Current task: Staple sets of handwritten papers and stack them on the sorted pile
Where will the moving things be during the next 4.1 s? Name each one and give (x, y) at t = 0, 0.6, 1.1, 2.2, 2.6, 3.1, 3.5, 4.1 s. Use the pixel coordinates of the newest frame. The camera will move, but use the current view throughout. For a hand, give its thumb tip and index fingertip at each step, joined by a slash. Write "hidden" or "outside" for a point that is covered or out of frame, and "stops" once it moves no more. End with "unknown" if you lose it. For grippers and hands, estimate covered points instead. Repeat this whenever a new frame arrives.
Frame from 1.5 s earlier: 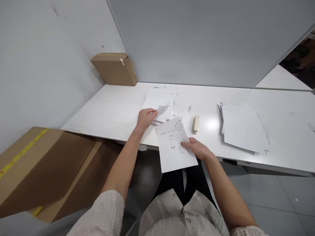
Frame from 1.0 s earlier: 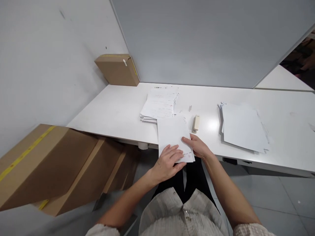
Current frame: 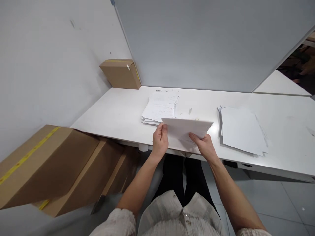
set of handwritten papers: (185, 133) (191, 137) (198, 148) (208, 165) (210, 164) (209, 162) (211, 165) (209, 166)
left hand: (167, 125)/(171, 128) (173, 129)/(176, 132) (183, 137)/(181, 145) (194, 146)/(196, 144) (195, 144)/(196, 142) (194, 143)/(196, 142) (194, 143)/(196, 141) (194, 146)/(196, 144)
right hand: (191, 134)/(188, 132) (195, 140)/(192, 139) (203, 151)/(200, 151) (214, 159)/(210, 158) (220, 156)/(218, 156) (201, 127)/(195, 123) (198, 131)/(194, 125) (201, 128)/(196, 122)

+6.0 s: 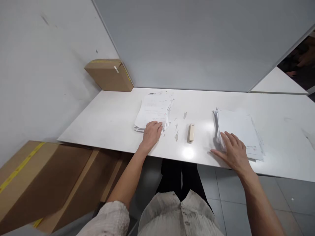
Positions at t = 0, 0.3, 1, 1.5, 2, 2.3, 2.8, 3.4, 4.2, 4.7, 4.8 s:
set of handwritten papers: (154, 111) (154, 109) (168, 135) (174, 161) (173, 163) (173, 162) (174, 162) (178, 146) (183, 147) (193, 175) (197, 174)
left hand: (161, 126)/(163, 123) (159, 124)/(161, 125) (174, 157)/(176, 157) (159, 125)/(159, 118) (157, 124)/(159, 123) (149, 124)/(153, 119) (172, 186)/(177, 177) (154, 144)/(160, 136) (161, 144)/(165, 141) (179, 158)/(176, 146) (183, 158)/(185, 153)
right hand: (213, 149)/(220, 133) (197, 160)/(197, 145) (182, 142)/(173, 140) (183, 161)/(178, 157) (182, 162)/(176, 159) (182, 163)/(176, 159) (183, 162)/(180, 157) (190, 164)/(184, 159) (194, 154)/(192, 146) (203, 168)/(201, 164) (207, 168)/(204, 165)

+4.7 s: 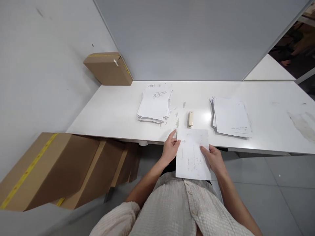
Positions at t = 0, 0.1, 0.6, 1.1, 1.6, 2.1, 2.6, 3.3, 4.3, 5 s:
set of handwritten papers: (193, 153) (196, 153) (202, 147) (202, 148) (201, 143) (198, 144) (198, 143) (225, 128) (232, 117) (232, 117)
left hand: (180, 140)/(177, 131) (184, 140)/(185, 136) (190, 136)/(192, 135) (191, 136)/(192, 135) (191, 134)/(192, 134) (191, 134)/(193, 134) (190, 135)/(192, 134) (184, 135)/(187, 131) (158, 114)/(160, 114) (159, 119)/(160, 119)
right hand: (201, 147)/(199, 145) (204, 147)/(202, 145) (211, 142)/(212, 143) (212, 142)/(212, 142) (197, 120)/(197, 114) (190, 123)/(188, 117) unknown

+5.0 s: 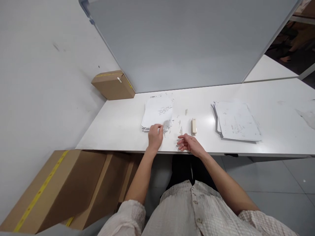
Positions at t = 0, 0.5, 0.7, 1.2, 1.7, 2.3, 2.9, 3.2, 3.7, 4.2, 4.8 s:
set of handwritten papers: (158, 113) (177, 151) (180, 157) (178, 155) (179, 149) (176, 137) (179, 139) (191, 154) (212, 163) (213, 157) (205, 151)
left hand: (163, 129)/(164, 129) (161, 126)/(159, 123) (160, 125)/(160, 122) (156, 124)/(158, 124) (179, 168)/(182, 170) (157, 138)/(160, 141) (161, 134)/(164, 138) (172, 143)/(174, 149) (194, 147)/(196, 145) (197, 142)/(197, 142) (196, 141)/(197, 141)
right hand: (184, 134)/(179, 138) (184, 148)/(180, 150) (187, 152)/(183, 154) (185, 151)/(182, 152) (189, 146)/(184, 148) (189, 144)/(184, 141) (187, 138)/(185, 135) (198, 152)/(198, 153) (216, 158)/(215, 157) (218, 149)/(218, 148) (195, 128)/(191, 124)

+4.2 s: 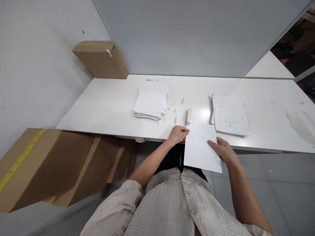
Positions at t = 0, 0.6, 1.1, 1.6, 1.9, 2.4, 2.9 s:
set of handwritten papers: (202, 147) (196, 141) (194, 142) (196, 142) (194, 147) (229, 120) (229, 117)
left hand: (189, 133)/(190, 132) (188, 132)/(189, 132) (188, 132)/(189, 132) (188, 134)/(189, 133) (184, 142)/(187, 141) (164, 116)/(165, 112) (154, 109)/(157, 110)
right hand: (209, 141)/(208, 140) (189, 118)/(186, 114) unknown

